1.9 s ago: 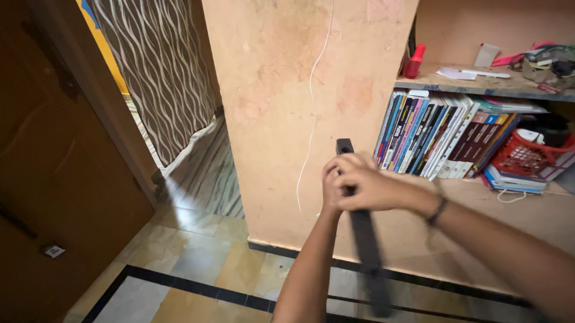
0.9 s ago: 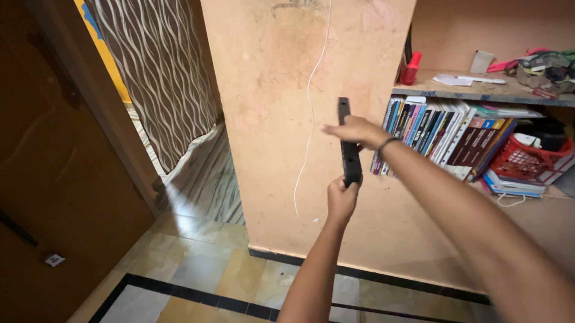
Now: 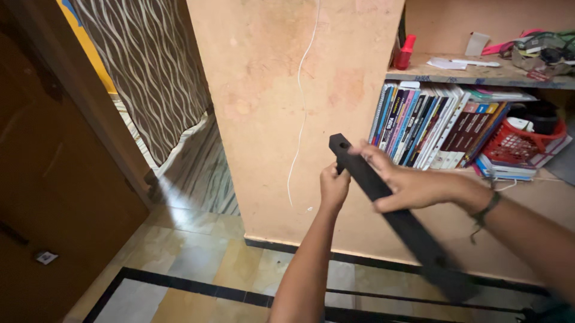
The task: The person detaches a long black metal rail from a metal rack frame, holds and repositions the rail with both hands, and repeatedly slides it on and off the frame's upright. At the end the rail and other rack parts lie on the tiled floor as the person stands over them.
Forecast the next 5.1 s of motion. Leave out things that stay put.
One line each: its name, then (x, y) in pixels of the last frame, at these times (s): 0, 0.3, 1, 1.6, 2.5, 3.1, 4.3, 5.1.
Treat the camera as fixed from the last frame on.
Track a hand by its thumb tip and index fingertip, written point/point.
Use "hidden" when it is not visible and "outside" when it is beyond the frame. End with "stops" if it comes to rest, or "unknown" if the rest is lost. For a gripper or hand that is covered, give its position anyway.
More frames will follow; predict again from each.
long black rail with holes: (395, 208) (400, 153) (320, 129) (394, 211) (351, 128) (327, 126) (418, 176) (412, 187)
right hand: (377, 206)/(353, 161) (406, 171)/(399, 153) (302, 139)/(312, 121) (368, 206)/(357, 179) (355, 120)/(342, 117) (304, 139)/(317, 121) (403, 169)/(379, 176) (403, 184)/(365, 178)

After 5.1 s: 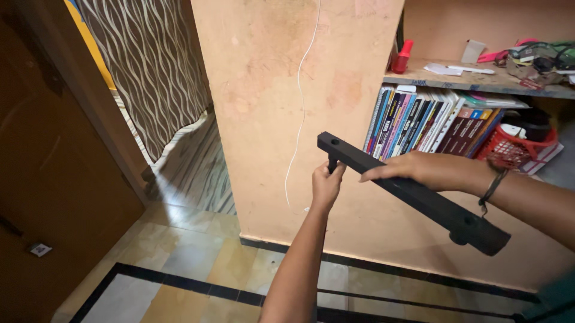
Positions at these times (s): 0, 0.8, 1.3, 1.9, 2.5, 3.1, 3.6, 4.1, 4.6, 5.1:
long black rail with holes: (406, 189) (401, 196) (383, 131) (351, 139) (359, 166) (334, 219) (317, 252) (302, 293) outside outside
left hand: (342, 163)/(342, 174) (344, 161)/(343, 173) (347, 162)/(343, 177) (350, 162)/(356, 158) (336, 166)/(329, 150) (303, 178)/(317, 182) (299, 221)/(292, 213) (271, 269)/(270, 269) outside outside
right hand: (397, 186)/(361, 179) (368, 180)/(382, 167) (395, 120)/(369, 120) (356, 119)/(329, 132) (364, 149)/(337, 156) (340, 203)/(327, 217) (362, 254)/(337, 263) (374, 291)/(354, 302) outside outside

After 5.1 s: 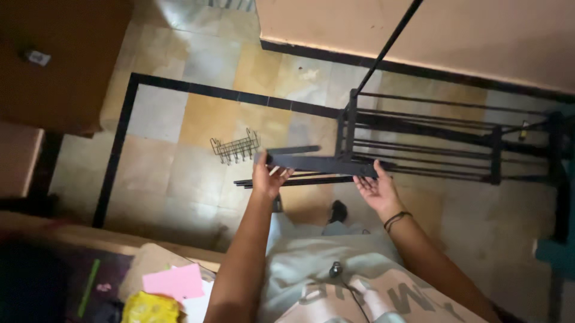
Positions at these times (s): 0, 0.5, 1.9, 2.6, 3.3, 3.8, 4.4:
long black rail with holes: (319, 165) (287, 183) (296, 144) (293, 140) stops
left hand: (264, 148)/(269, 152) (250, 173)/(245, 175) (278, 154)/(270, 153) (285, 165)/(281, 164) (288, 146)/(289, 144) (306, 133)/(310, 133) (344, 171)/(346, 172)
right hand: (376, 155)/(364, 162) (347, 189)/(338, 192) (338, 155)/(343, 157) (340, 176)/(342, 177) (345, 161)/(344, 157) (369, 161)/(366, 155) (414, 208)/(409, 197)

